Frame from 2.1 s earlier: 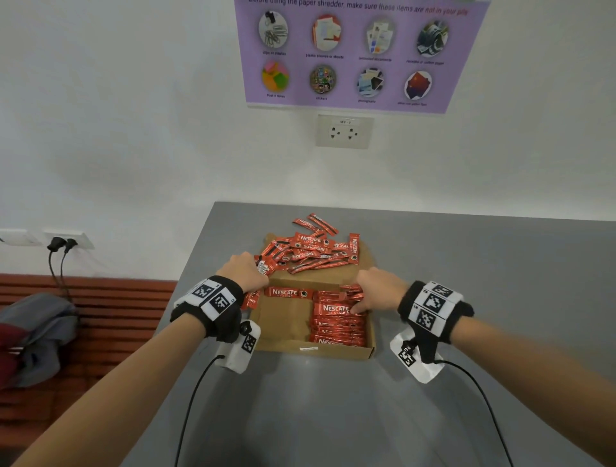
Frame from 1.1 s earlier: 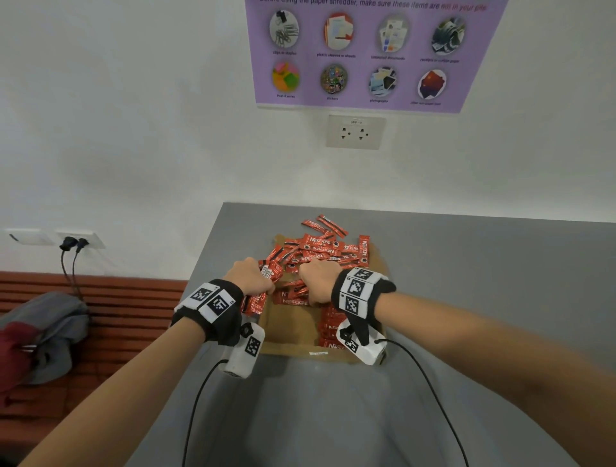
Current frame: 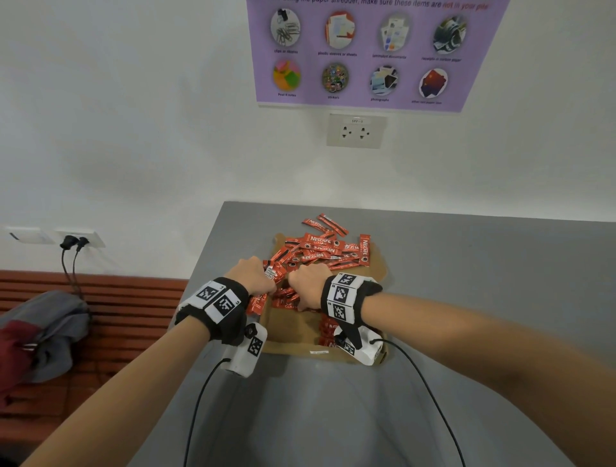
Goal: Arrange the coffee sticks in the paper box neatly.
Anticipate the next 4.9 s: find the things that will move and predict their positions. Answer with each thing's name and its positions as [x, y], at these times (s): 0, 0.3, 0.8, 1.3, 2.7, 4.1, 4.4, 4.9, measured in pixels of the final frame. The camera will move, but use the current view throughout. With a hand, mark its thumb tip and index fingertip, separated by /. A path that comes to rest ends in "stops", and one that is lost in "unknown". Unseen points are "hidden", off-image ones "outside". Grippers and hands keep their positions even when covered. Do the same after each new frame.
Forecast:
large bunch of red coffee sticks: [268, 282] [267, 282] [266, 282] [267, 282] [289, 265] [265, 276] [265, 276] [263, 264]
small bunch of red coffee sticks: [286, 293] [285, 294] [287, 289] [288, 286] [335, 247] [289, 287] [289, 286] [300, 265]
left hand: [275, 289]/[266, 282] [274, 290]/[266, 285] [273, 292]/[264, 284] [273, 292]/[265, 284] [306, 242]/[310, 248] [268, 283]/[264, 281] [269, 285]/[263, 281] [276, 265]/[270, 268]
right hand: [296, 307]/[297, 285] [297, 312]/[296, 286] [298, 286]/[297, 279] [299, 286]/[301, 280] [329, 253]/[331, 256] [302, 294]/[301, 280] [304, 290]/[303, 283] [294, 286]/[300, 270]

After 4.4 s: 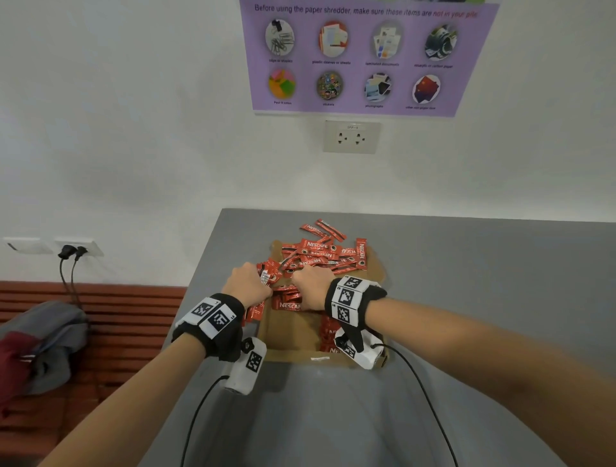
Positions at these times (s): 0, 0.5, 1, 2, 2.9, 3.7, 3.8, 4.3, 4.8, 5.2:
large bunch of red coffee sticks: [264, 282] [261, 270] [269, 281] [268, 285] [268, 285] [269, 284] [269, 284] [269, 284] [268, 283] [268, 270]
small bunch of red coffee sticks: [288, 292] [298, 271] [288, 305] [291, 293] [290, 291] [289, 294] [288, 296] [289, 295] [290, 294] [297, 295]
left hand: [267, 291]/[262, 288] [274, 271]/[269, 274] [271, 291]/[266, 288] [274, 296]/[265, 285] [276, 295]/[266, 285] [275, 293]/[268, 285] [274, 294]/[266, 285] [274, 294]/[265, 284] [275, 295]/[267, 286] [271, 280]/[266, 274]
right hand: [302, 295]/[302, 288] [292, 292]/[298, 275] [300, 327]/[305, 304] [304, 293]/[303, 285] [306, 287]/[303, 284] [302, 295]/[304, 287] [300, 297]/[302, 287] [297, 299]/[299, 286] [298, 302]/[302, 287] [302, 317]/[312, 296]

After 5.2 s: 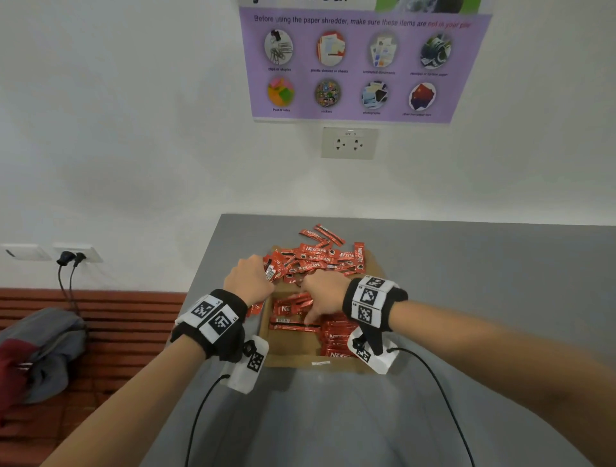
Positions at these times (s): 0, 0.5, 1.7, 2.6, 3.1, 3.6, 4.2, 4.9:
large bunch of red coffee sticks: [268, 275] [269, 288] [266, 267] [276, 272] [290, 269] [288, 286] [288, 268] [285, 269]
small bunch of red coffee sticks: [296, 300] [289, 314] [299, 269] [361, 265] [337, 266] [322, 273] [316, 285] [327, 275]
left hand: [271, 285]/[266, 279] [268, 300]/[262, 288] [274, 272]/[270, 271] [292, 256]/[287, 251] [309, 256]/[306, 253] [306, 261]/[308, 261] [308, 256]/[304, 253] [302, 255]/[300, 252]
right hand: [301, 322]/[311, 301] [298, 328]/[303, 306] [300, 279]/[306, 277] [350, 261]/[347, 276] [316, 273]/[322, 277] [320, 279]/[324, 270] [317, 293]/[315, 278] [306, 283]/[318, 291]

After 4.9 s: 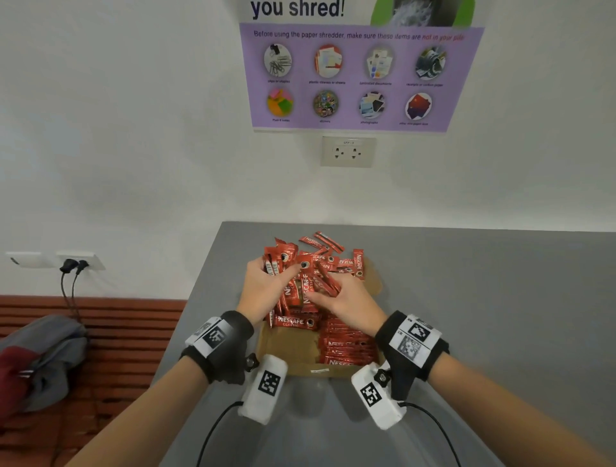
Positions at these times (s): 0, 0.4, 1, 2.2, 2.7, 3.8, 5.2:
large bunch of red coffee sticks: [283, 276] [287, 290] [273, 286] [277, 291] [260, 290] [279, 311] [273, 307]
small bunch of red coffee sticks: [325, 282] [334, 261] [344, 263] [330, 275] [321, 281] [299, 315] [290, 318]
left hand: [300, 262]/[298, 259] [306, 270]/[303, 264] [289, 267]/[286, 265] [296, 275]/[290, 269] [285, 278]/[278, 272] [289, 327]/[281, 308] [281, 320]/[275, 298]
right hand: [305, 290]/[316, 298] [316, 266]/[314, 281] [344, 272]/[344, 268] [315, 283]/[318, 278] [307, 296]/[312, 284] [302, 325]/[308, 312] [296, 338]/[301, 316]

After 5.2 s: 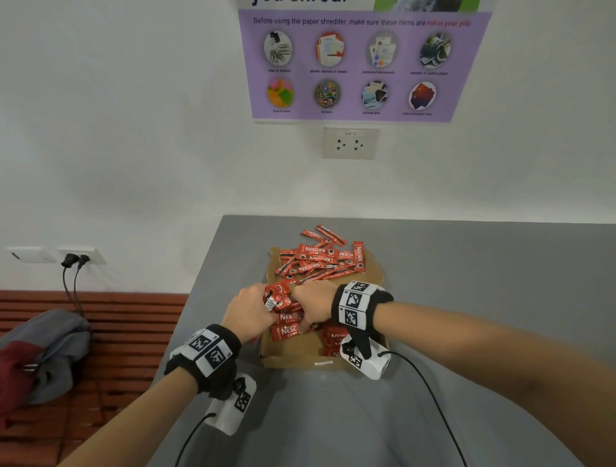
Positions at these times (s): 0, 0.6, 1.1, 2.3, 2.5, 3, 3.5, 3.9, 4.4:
large bunch of red coffee sticks: [275, 300] [269, 303] [270, 303] [284, 283] [291, 288] [281, 271] [267, 285] [292, 294] [287, 284]
small bunch of red coffee sticks: [293, 311] [285, 309] [284, 308] [321, 269] [324, 266] [331, 261] [346, 258] [332, 247] [329, 265]
left hand: [283, 313]/[277, 292] [281, 316]/[272, 289] [283, 314]/[270, 283] [308, 278]/[306, 271] [315, 289]/[311, 279] [305, 268]/[300, 262] [290, 268]/[293, 265] [313, 287]/[312, 284] [310, 274]/[304, 268]
right hand: [298, 332]/[303, 309] [291, 327]/[296, 306] [283, 316]/[294, 302] [310, 274]/[311, 291] [312, 267]/[312, 273] [325, 264]/[319, 261] [324, 276]/[330, 251] [309, 271]/[313, 242] [319, 281]/[319, 255]

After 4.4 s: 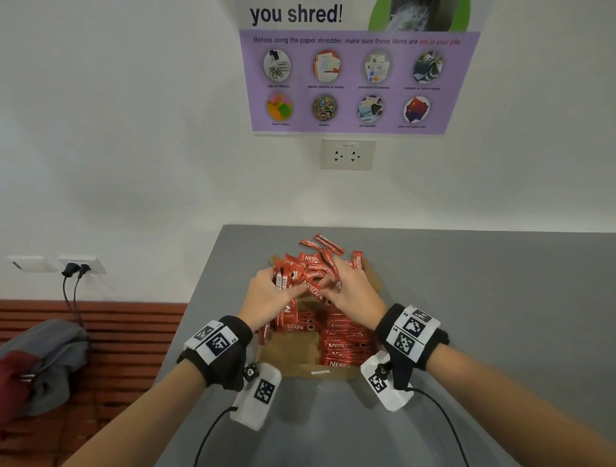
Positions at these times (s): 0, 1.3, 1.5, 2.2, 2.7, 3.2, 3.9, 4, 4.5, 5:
large bunch of red coffee sticks: [285, 293] [264, 306] [259, 301] [262, 302] [265, 299] [280, 303] [262, 307] stops
small bunch of red coffee sticks: [325, 273] [294, 303] [288, 306] [296, 320] [296, 320] [296, 320] hidden hidden hidden hidden
red Nescafe coffee stick: hidden hidden hidden [288, 297] [301, 297] [302, 272] [279, 321] stops
left hand: [307, 282]/[302, 277] [277, 317]/[271, 308] [266, 307]/[263, 308] [285, 286]/[281, 287] [290, 294]/[283, 289] [302, 291]/[300, 286] [269, 314]/[262, 312] [270, 315]/[263, 311] [272, 315]/[265, 311] [273, 315]/[266, 307]
right hand: [316, 290]/[317, 264] [307, 325]/[301, 310] [305, 323]/[298, 310] [287, 306]/[292, 293] [308, 295]/[301, 288] [297, 282]/[299, 286] [295, 329]/[290, 334] [295, 328]/[291, 332] [291, 328]/[291, 322] [291, 339]/[291, 321]

